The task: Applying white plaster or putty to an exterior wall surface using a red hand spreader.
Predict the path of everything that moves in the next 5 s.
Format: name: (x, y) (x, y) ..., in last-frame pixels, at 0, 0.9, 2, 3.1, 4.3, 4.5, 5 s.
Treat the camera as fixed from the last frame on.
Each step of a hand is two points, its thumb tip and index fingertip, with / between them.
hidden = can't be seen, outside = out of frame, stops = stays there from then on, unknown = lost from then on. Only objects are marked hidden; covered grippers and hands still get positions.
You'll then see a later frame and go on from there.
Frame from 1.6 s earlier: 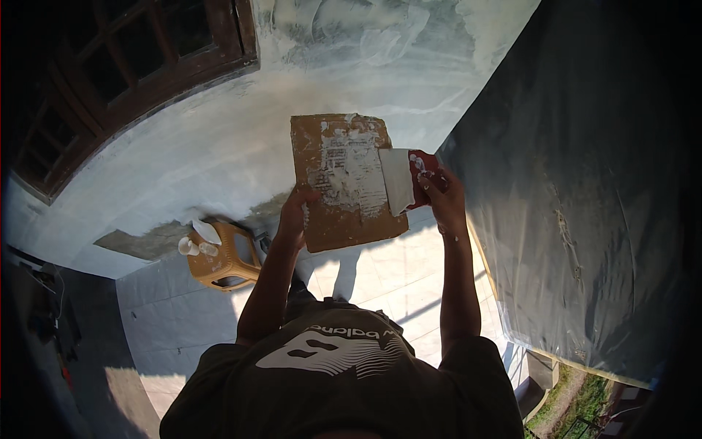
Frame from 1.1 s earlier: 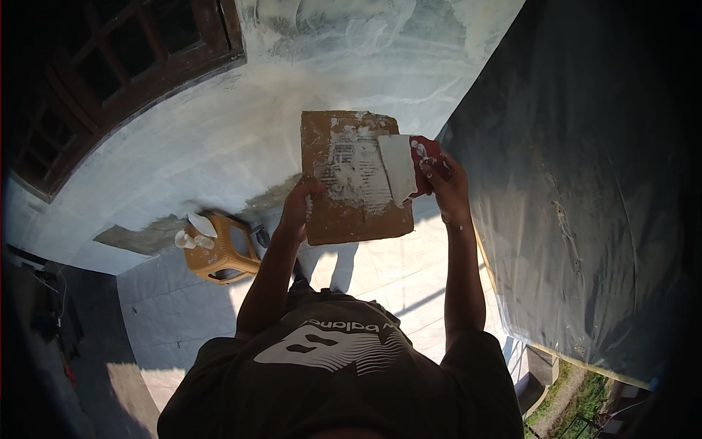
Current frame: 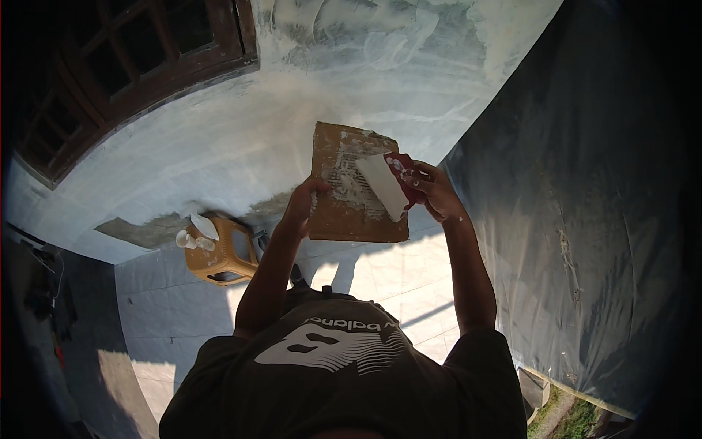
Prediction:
plaster-smeared cardboard sheet: (355, 184) (364, 109) (350, 83) (348, 69) (320, 84) (315, 89) (312, 77)
red hand spreader: (392, 183) (430, 82) (440, 9) (428, 5) (390, 2) (366, 9) (363, 52)
left hand: (325, 184)/(336, 182) (332, 107)/(340, 102) (317, 87)/(319, 82) (309, 70)/(313, 64) (277, 89)/(285, 82) (267, 97)/(274, 89) (266, 86)/(275, 76)
right hand: (405, 179)/(401, 165) (440, 91)/(437, 84) (427, 20)/(439, 8) (415, 18)/(426, 6) (379, 16)/(390, 1) (353, 25)/(362, 7) (363, 68)/(371, 53)

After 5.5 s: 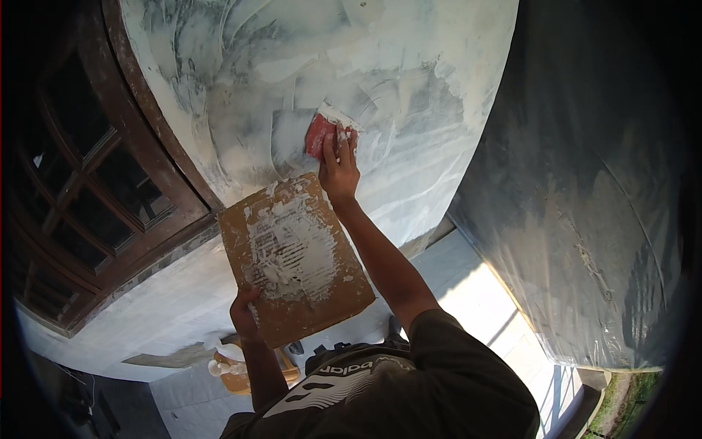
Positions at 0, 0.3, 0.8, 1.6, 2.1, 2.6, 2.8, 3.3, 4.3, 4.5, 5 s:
plaster-smeared cardboard sheet: (294, 257) (291, 262) (287, 267) (399, 317) (437, 322) (430, 326) (415, 317) (386, 266) (382, 215) (389, 204) (368, 220)
red hand spreader: (330, 132) (327, 189) (381, 224) (444, 298) (451, 297) (448, 294) (443, 294) (436, 225) (433, 101) (427, 105) (429, 139)
left hand: (252, 292)/(255, 266) (250, 296)/(253, 272) (259, 294)/(259, 272) (376, 344)/(370, 320) (405, 337)/(411, 317) (395, 321)/(403, 316) (380, 312)/(391, 306) (340, 284)/(348, 277) (344, 248)/(348, 241) (356, 238)/(359, 219) (327, 252)/(334, 229)
right hand: (330, 155)/(328, 134) (324, 217)/(326, 198) (394, 237)/(395, 224) (458, 297)/(455, 266) (469, 282)/(453, 258) (457, 284)/(430, 274) (450, 285)/(423, 274) (452, 223)/(435, 209) (436, 121)/(439, 114) (424, 125)/(425, 121) (428, 150)/(431, 147)

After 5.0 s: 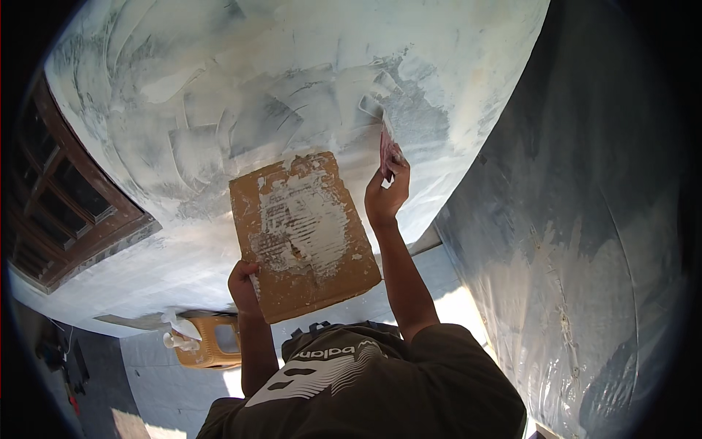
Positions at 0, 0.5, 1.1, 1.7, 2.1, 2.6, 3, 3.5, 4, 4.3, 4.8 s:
plaster-smeared cardboard sheet: (302, 235) (309, 223) (308, 219) (317, 217) (313, 211) (321, 222) (307, 225) (315, 221) (307, 222) (303, 229) (286, 259)
red hand spreader: (387, 148) (376, 116) (394, 103) (373, 132) (408, 87) (382, 116) (388, 131) (377, 107) (367, 147) (382, 74) (368, 175)
left hand: (251, 265)/(264, 241) (260, 255)/(273, 233) (254, 254)/(262, 242) (264, 251)/(276, 229) (256, 243)/(271, 222) (263, 255)/(276, 232) (251, 256)/(257, 253) (262, 254)/(273, 233) (251, 257)/(261, 240) (249, 264)/(256, 254) (241, 281)/(245, 275)
right hand: (385, 161)/(387, 159) (367, 135)/(366, 118) (388, 130)/(391, 110) (367, 155)/(365, 137) (404, 114)/(409, 93) (373, 140)/(371, 119) (384, 152)/(388, 131) (369, 130)/(369, 108) (370, 168)/(372, 147) (383, 109)/(385, 83) (371, 194)/(372, 170)

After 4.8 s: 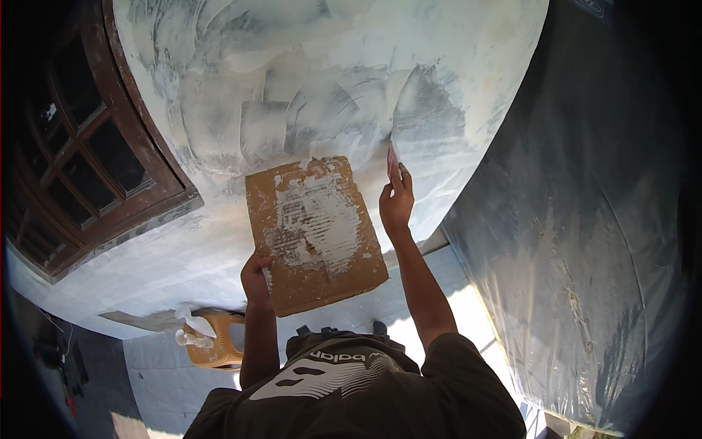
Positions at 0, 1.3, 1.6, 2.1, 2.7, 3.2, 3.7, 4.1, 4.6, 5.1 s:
plaster-smeared cardboard sheet: (313, 234) (320, 239) (337, 226) (359, 200) (334, 194) (343, 193) (326, 190) (308, 202) (311, 203) (317, 206)
red hand spreader: (393, 162) (370, 216) (413, 179) (462, 84) (405, 103) (455, 102) (400, 98) (365, 129) (440, 74) (384, 119)
left hand: (267, 253)/(271, 247) (284, 256)/(295, 239) (298, 243)/(309, 224) (318, 226)/(323, 208) (287, 224)/(291, 207) (295, 222)/(302, 203) (280, 220)/(281, 222) (258, 231)/(260, 235) (265, 234)/(269, 234) (269, 239)/(273, 219)
right hand: (394, 181)/(397, 159) (385, 221)/(382, 207) (428, 192)/(422, 180) (450, 102)/(463, 90) (389, 125)/(405, 104) (444, 122)/(457, 106) (382, 122)/(398, 99) (351, 155)/(364, 130) (429, 97)/(443, 76) (373, 145)/(384, 118)

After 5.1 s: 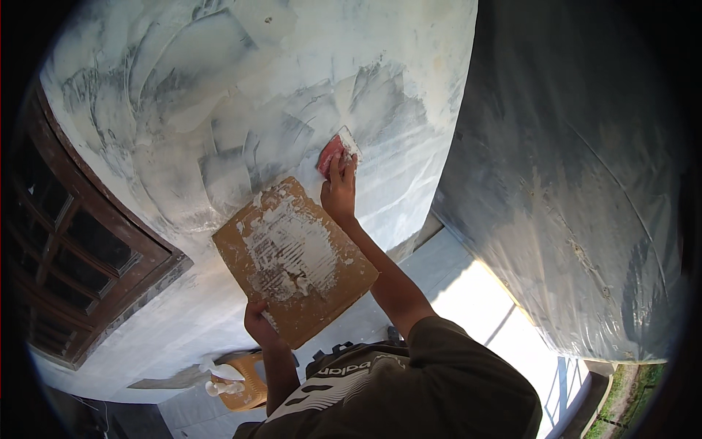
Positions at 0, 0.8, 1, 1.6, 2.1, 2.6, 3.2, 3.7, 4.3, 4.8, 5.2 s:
plaster-smeared cardboard sheet: (295, 260) (256, 329) (270, 397) outside outside outside outside (121, 418) (134, 402) (156, 398) (159, 398)
red hand spreader: (338, 153) (356, 312) (337, 405) outside outside outside outside (132, 432) (143, 418) (163, 411) (166, 412)
left hand: (260, 303)/(259, 283) (241, 361)/(241, 337) (271, 425)/(266, 405) outside outside outside outside (125, 430)/(124, 421) (135, 414)/(135, 405) (155, 408)/(155, 400) (157, 408)/(158, 401)
right hand: (334, 181)/(337, 152) (370, 329)/(369, 317) (350, 416)/(347, 403) outside outside outside outside outside (185, 416)/(192, 411) (196, 397)/(201, 390) (196, 394)/(201, 389)

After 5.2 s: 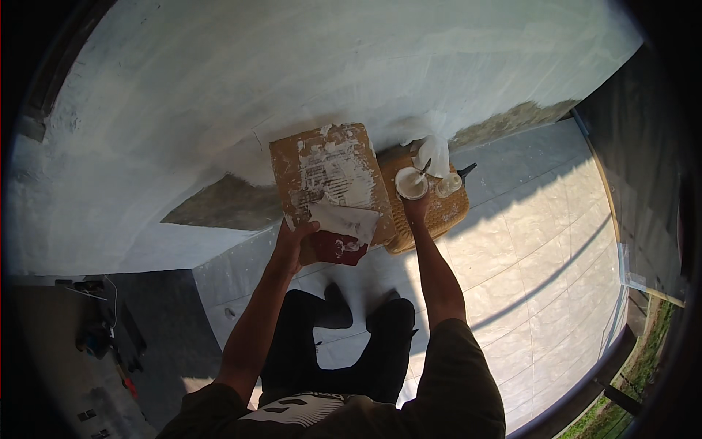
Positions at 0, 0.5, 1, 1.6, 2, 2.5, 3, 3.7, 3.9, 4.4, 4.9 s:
plaster-smeared cardboard sheet: (331, 189) (323, 209) outside hidden hidden hidden hidden hidden hidden hidden outside
red hand spreader: (341, 234) (336, 278) outside outside hidden hidden hidden hidden hidden outside outside
white plaster cup with stirring stick: (411, 183) (462, 195) (603, 314) (629, 362) (639, 380) hidden (636, 389) (635, 367) (633, 366) hidden hidden
left hand: (315, 223)/(312, 204) (294, 266)/(295, 228) outside/(326, 426) unknown
right hand: (398, 191)/(419, 177) (446, 206)/(480, 180) unknown

